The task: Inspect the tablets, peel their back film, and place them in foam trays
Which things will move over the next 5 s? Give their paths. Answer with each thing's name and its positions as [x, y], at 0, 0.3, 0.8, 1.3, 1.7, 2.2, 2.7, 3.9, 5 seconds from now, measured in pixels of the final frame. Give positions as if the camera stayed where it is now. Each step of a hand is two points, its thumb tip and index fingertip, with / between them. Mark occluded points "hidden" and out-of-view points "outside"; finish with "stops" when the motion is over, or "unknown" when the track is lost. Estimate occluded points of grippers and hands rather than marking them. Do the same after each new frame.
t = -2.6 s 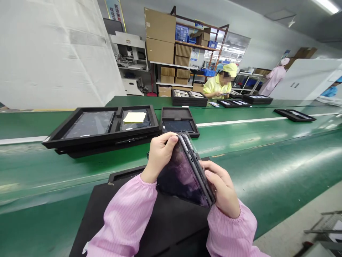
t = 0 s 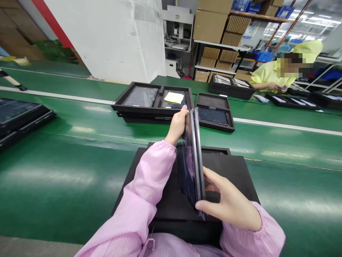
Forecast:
gray tablet: [198, 161] [198, 161] [196, 168] [199, 169] [204, 181] [225, 162] [217, 165] [224, 177] [234, 173]
gray tablet: [189, 163] [188, 164] [187, 170] [189, 171] [192, 180] [204, 161] [203, 168] [207, 177] [215, 169]
left hand: [188, 101]/[182, 122] [188, 102]/[183, 122] [191, 100]/[191, 124] [193, 100]/[194, 125] [204, 106]/[204, 130] [187, 109]/[187, 105] [194, 113]/[198, 128] [212, 126]/[208, 138] [220, 126]/[213, 138]
right hand: [198, 202]/[190, 163] [197, 201]/[191, 162] [197, 206]/[190, 169] [197, 198]/[190, 166] [193, 195]/[190, 161] [212, 167]/[216, 151] [199, 187]/[206, 157] [216, 195]/[221, 163] [237, 180]/[221, 158]

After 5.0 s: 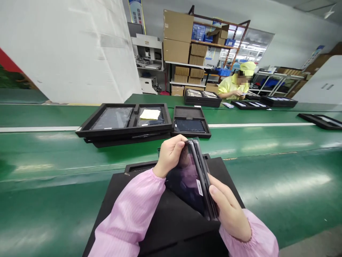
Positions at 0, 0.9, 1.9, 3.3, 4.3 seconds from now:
gray tablet: [205, 177] [203, 171] [198, 171] [177, 169] [184, 180]
gray tablet: [188, 178] [187, 173] [184, 174] [168, 176] [174, 185]
left hand: [184, 139]/[185, 149] [183, 137]/[183, 146] [179, 134]/[181, 144] unknown
right hand: [207, 184]/[194, 166] [202, 169]/[186, 166] [195, 210]/[190, 157] [183, 216]/[171, 176] [187, 182]/[179, 161]

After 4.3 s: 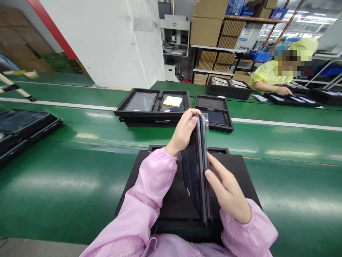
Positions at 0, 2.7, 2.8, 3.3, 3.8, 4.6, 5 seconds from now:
gray tablet: [204, 168] [188, 194] [192, 181] [184, 169] [185, 168] [185, 180] [200, 180]
gray tablet: [193, 170] [161, 193] hidden hidden hidden [163, 175] [169, 188]
clear back film: hidden [187, 196] [191, 183] [181, 170] [114, 192] [185, 180] [200, 180]
left hand: [199, 116]/[200, 117] [148, 186]/[170, 178] [161, 195]/[175, 183] [174, 196]/[175, 178] [173, 194]/[175, 179] [175, 202]/[175, 189] [170, 203]/[170, 195]
right hand: [206, 169]/[200, 148] [205, 186]/[199, 180] [203, 181]/[200, 170] [196, 174]/[197, 180] [123, 238]/[134, 250] [204, 195]/[202, 191] [232, 197]/[229, 193]

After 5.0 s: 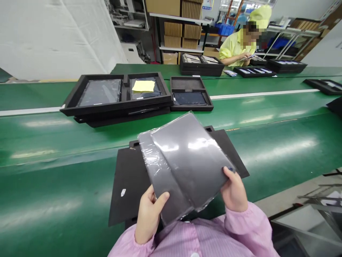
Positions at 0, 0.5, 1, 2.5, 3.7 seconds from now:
gray tablet: [192, 161] [213, 156] stops
gray tablet: [163, 178] [151, 171] [157, 168] hidden [157, 178]
clear back film: [160, 175] [151, 171] [155, 169] [118, 165] hidden
left hand: [168, 192]/[166, 184] [136, 186]/[134, 186] [137, 193]/[137, 187] unknown
right hand: [224, 166]/[220, 163] [218, 184]/[203, 178] [195, 167]/[191, 162] [124, 207]/[129, 216] [179, 230]/[168, 219]

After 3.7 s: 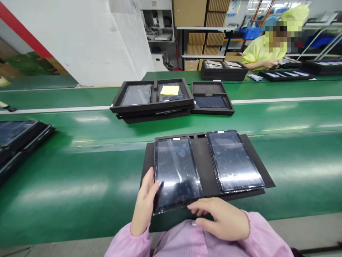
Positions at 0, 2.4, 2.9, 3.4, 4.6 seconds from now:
gray tablet: [177, 172] [284, 127] stops
black foam sheet: [205, 168] hidden hidden [287, 140] [287, 140]
left hand: [156, 177]/[151, 166] [199, 142]/[196, 143] unknown

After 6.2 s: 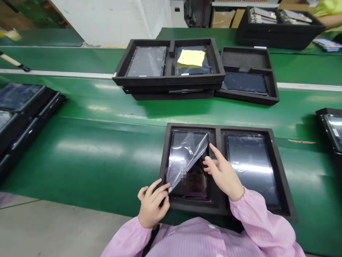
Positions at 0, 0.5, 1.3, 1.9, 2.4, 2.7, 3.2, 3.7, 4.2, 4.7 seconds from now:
clear screen film: [184, 157] [187, 164] [186, 163] [190, 165] stops
clear screen film: [252, 168] [252, 168] [252, 168] [252, 168] [252, 168] [252, 168] [251, 170] [290, 231] [283, 213] [268, 209]
left hand: [166, 193]/[167, 198] [177, 207]/[183, 196] [184, 198]/[191, 187] [229, 198]/[241, 189] [229, 194]/[242, 190] [235, 194]/[241, 190] [231, 188]/[238, 186] [223, 185]/[219, 165] [222, 186]/[225, 170] [221, 183]/[220, 166]
right hand: [205, 158]/[208, 145] [197, 165]/[186, 161] [219, 185]/[206, 178] [298, 192]/[290, 182] [291, 191]/[277, 182] [276, 180]/[271, 168] [255, 138]/[251, 138] outside [316, 243]/outside [269, 250]/outside

